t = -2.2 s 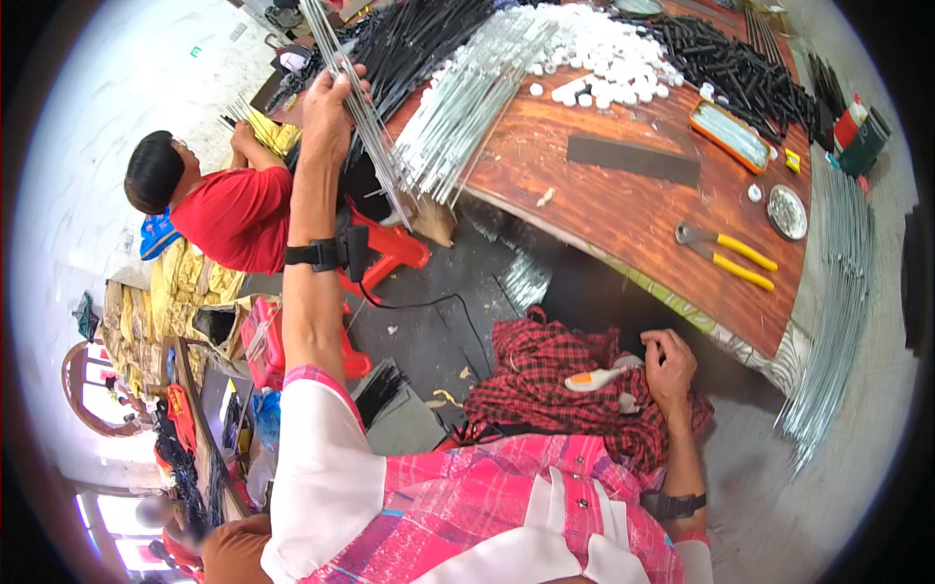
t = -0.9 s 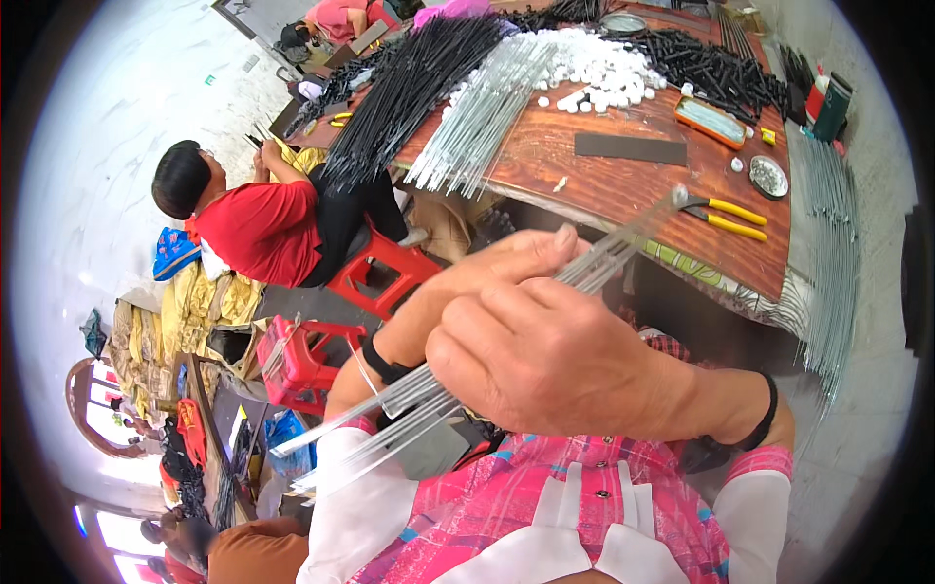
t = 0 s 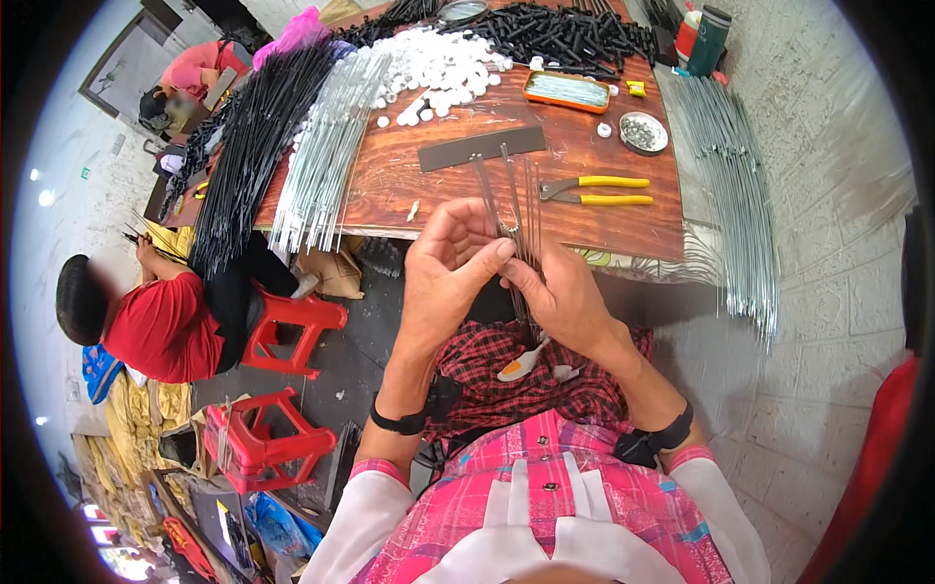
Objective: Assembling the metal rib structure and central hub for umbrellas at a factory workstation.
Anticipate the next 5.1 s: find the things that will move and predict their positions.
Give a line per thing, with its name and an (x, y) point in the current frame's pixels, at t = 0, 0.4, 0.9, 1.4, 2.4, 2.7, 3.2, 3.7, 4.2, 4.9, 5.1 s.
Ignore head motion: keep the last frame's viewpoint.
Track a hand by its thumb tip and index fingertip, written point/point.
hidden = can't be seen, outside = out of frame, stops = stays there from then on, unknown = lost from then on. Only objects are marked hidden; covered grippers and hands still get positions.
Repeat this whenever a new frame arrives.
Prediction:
bundle of metal umbrella ribs: (519, 263) (510, 263) (514, 262) (526, 259) (549, 303) (548, 300) (549, 294) (548, 295) (546, 282) (544, 278) (540, 272)
left hand: (509, 244)/(491, 211) (498, 252)/(473, 213) (505, 261)/(478, 206) (512, 252)/(491, 206) (536, 276)/(536, 281) (534, 276)/(535, 282) (529, 301)/(528, 283) (523, 277)/(515, 259) (540, 299)/(525, 264) (533, 288)/(532, 271) (528, 272)/(524, 264)
right hand: (505, 264)/(511, 242) (498, 279)/(504, 253) (539, 240)/(510, 239) (540, 236)/(521, 240) (553, 293)/(550, 291) (552, 284)/(552, 286) (558, 268)/(548, 277) (569, 273)/(549, 278) (561, 256)/(541, 270) (565, 250)/(535, 262) (561, 242)/(531, 251)

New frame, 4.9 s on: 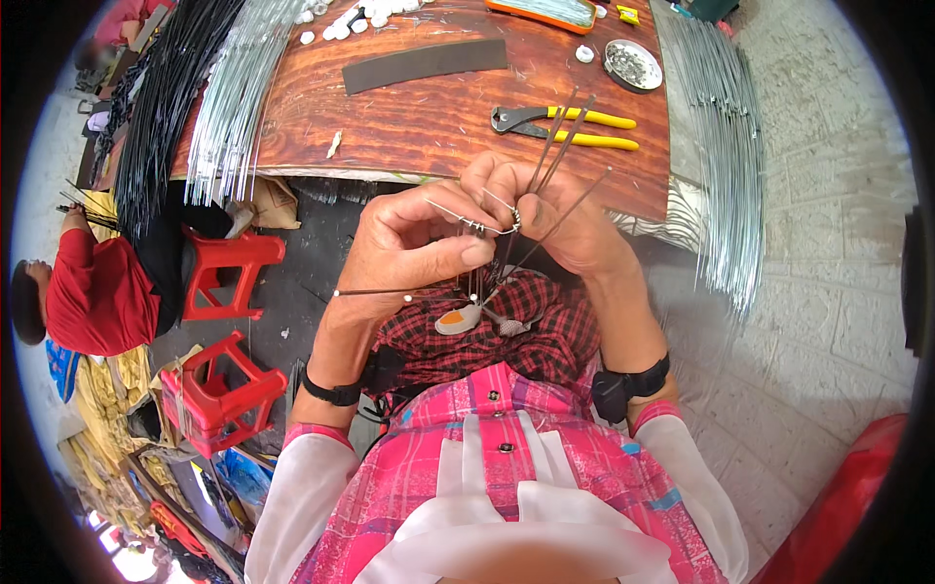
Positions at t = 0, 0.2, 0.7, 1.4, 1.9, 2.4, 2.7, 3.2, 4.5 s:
bundle of metal umbrella ribs: (500, 242) (494, 234) (485, 226) (498, 242) (494, 240) (488, 251) (477, 247) (477, 248) (500, 257)
left hand: (484, 254)/(483, 230) (478, 231)/(473, 221) (468, 222)/(459, 213) (491, 245)/(485, 225) (486, 254)/(475, 232) (481, 259)/(477, 234) (470, 250)/(461, 234) (467, 256)/(457, 238) (470, 253)/(467, 242)
right hand: (532, 213)/(488, 217) (526, 200)/(483, 202) (477, 235)/(471, 206) (495, 255)/(490, 221) (496, 250)/(485, 225) (492, 253)/(480, 231) (479, 252)/(470, 232) (468, 260)/(468, 228) (522, 243)/(498, 228)

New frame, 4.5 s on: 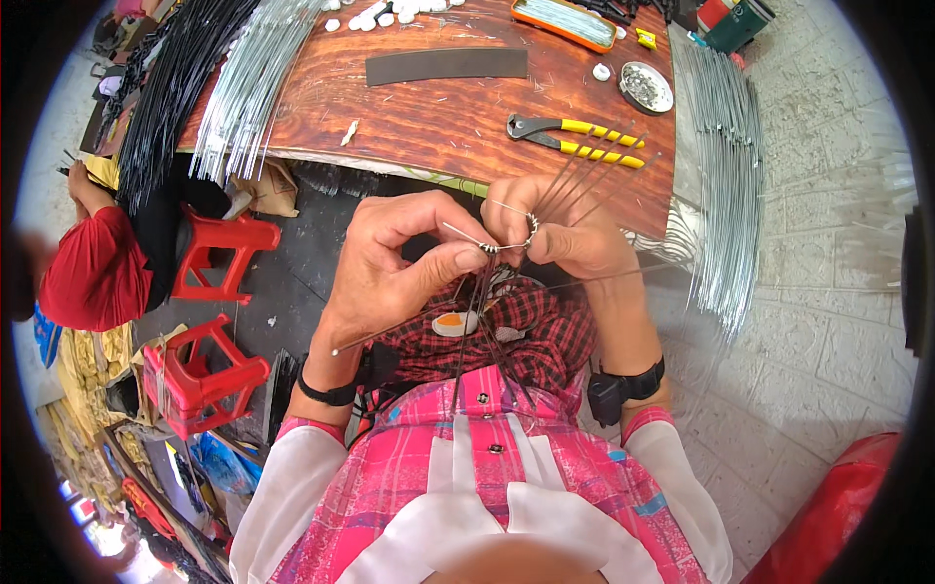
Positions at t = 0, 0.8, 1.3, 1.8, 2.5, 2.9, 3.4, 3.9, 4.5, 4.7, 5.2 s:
bundle of metal umbrella ribs: (508, 260) (494, 242) (489, 236) (483, 238) (483, 216) (482, 217) (474, 196) (470, 196) (467, 198) (473, 200) (482, 213)
left hand: (480, 253)/(477, 243) (471, 237)/(467, 222) (462, 232)/(460, 214) (464, 233)/(458, 216) (467, 217)/(459, 208) (462, 210)/(459, 201) (455, 192)/(451, 176) (449, 192)/(444, 177) (445, 190)/(436, 185) (451, 196)/(438, 194) (399, 218)/(424, 165)
right hand: (532, 248)/(509, 232) (480, 264)/(486, 233) (481, 248)/(474, 231) (475, 252)/(474, 232) (472, 240)/(463, 221) (466, 231)/(459, 215) (462, 208)/(463, 197) (460, 222)/(466, 206) (450, 217)/(450, 200) (457, 225)/(458, 211) (466, 233)/(467, 216)

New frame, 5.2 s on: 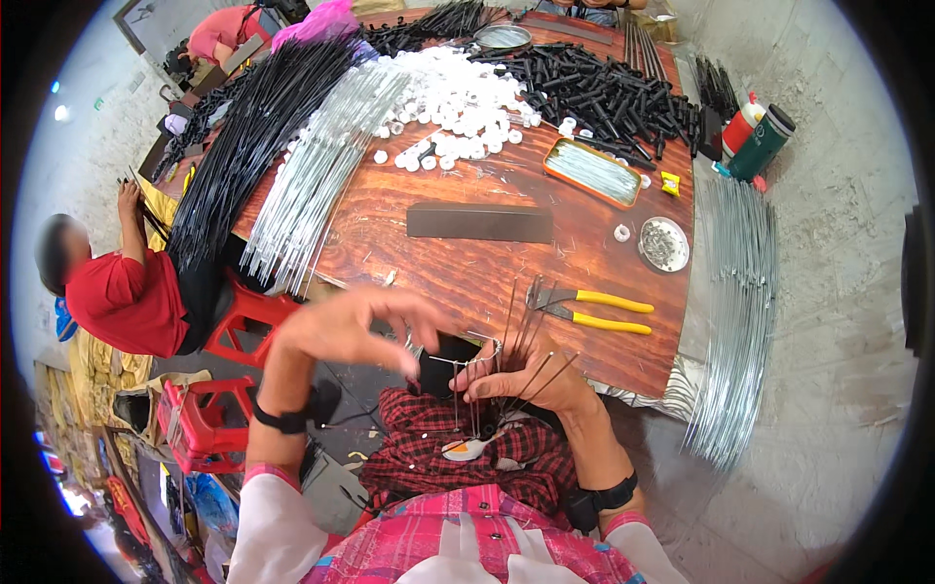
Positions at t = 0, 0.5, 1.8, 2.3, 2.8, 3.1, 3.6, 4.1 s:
bundle of metal umbrella ribs: (491, 377) (492, 374) (503, 381) (499, 386) (487, 369) (479, 395) (477, 388) (477, 381)
clear plastic umbrella hub: hidden hidden hidden (416, 97) (438, 301) (445, 364) (454, 355) (442, 341)
left hand: (418, 378)/(445, 331) (419, 153)/(419, 145) (419, 103)/(431, 93) (409, 105)/(406, 93) (431, 320)/(447, 302) (430, 372)/(445, 342) (426, 354)/(454, 323) (426, 335)/(447, 309)
right hand: (475, 393)/(478, 378) (473, 396)/(469, 379) (477, 403)/(462, 386) (475, 411)/(477, 399) (470, 386)/(473, 374) (466, 408)/(469, 392) (457, 404)/(463, 389) (455, 396)/(461, 382)

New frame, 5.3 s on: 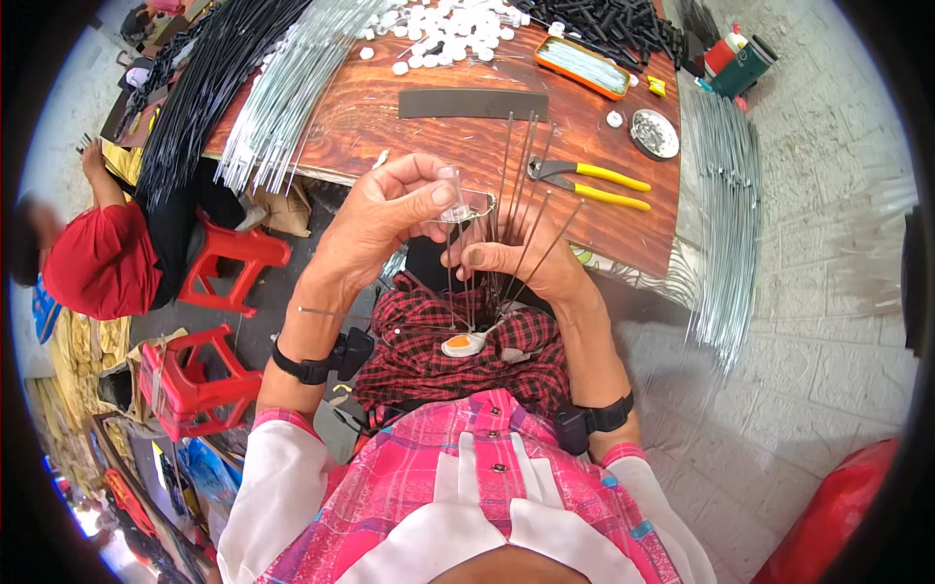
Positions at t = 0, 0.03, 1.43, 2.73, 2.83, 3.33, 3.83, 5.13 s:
bundle of metal umbrella ribs: (488, 241) (488, 241) (483, 236) (481, 236) (480, 236) (478, 237) (475, 237) (467, 251)
left hand: (446, 186)/(451, 177) (447, 186)/(452, 178) (439, 186)/(459, 159) (433, 177)/(449, 159) (433, 176)/(448, 160) (437, 180)/(446, 165) (433, 190)/(438, 174) (443, 235)/(432, 183)
right hand: (467, 257)/(467, 250) (467, 257)/(467, 250) (459, 248)/(459, 240) (456, 247)/(460, 241) (455, 247)/(459, 241) (455, 250)/(458, 240) (453, 250)/(453, 235) (453, 261)/(449, 251)

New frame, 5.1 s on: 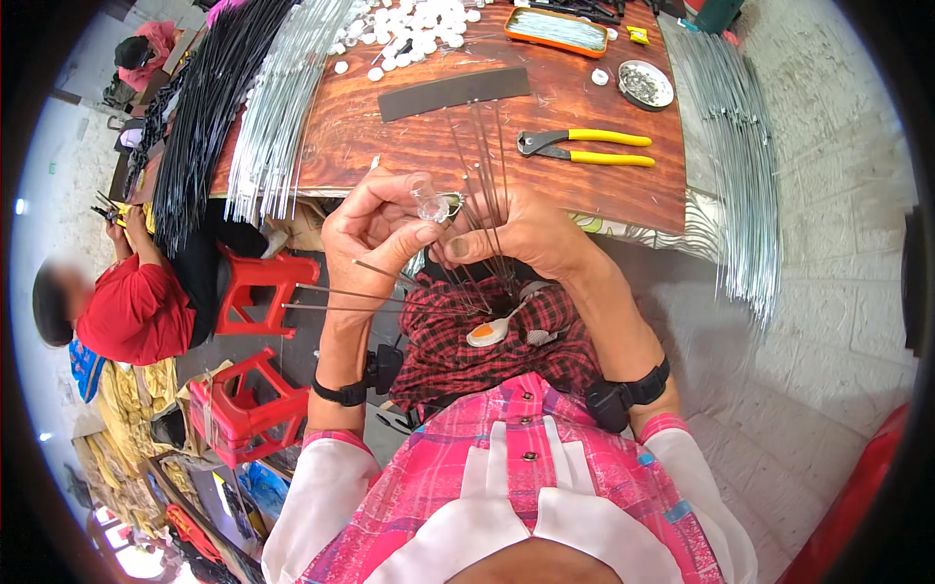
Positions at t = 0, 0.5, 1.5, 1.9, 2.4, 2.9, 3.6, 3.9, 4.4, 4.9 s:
bundle of metal umbrella ribs: (465, 241) (455, 238) (454, 253) (461, 238) (447, 224) (442, 240) (448, 250) (452, 247) (449, 247) (455, 240)
clear plastic umbrella hub: (430, 203) (422, 201) (426, 224) (442, 200) (424, 180) (420, 197) (423, 215) (428, 207) stops
left hand: (436, 230)/(417, 181) (426, 230)/(407, 183) (424, 263)/(420, 209) (420, 233)/(434, 178) (430, 249)/(382, 162) (422, 229)/(410, 184) (431, 246)/(417, 202) (436, 228)/(415, 192) (430, 237)/(409, 197) (430, 226)/(412, 193)
right hand: (450, 254)/(449, 244) (448, 238)/(448, 229) (449, 262)/(438, 256) (458, 241)/(450, 237) (436, 221)/(440, 214) (427, 242)/(442, 231) (452, 217)/(467, 226) (449, 192)/(479, 204) (456, 232)/(455, 214) (456, 240)/(454, 216)

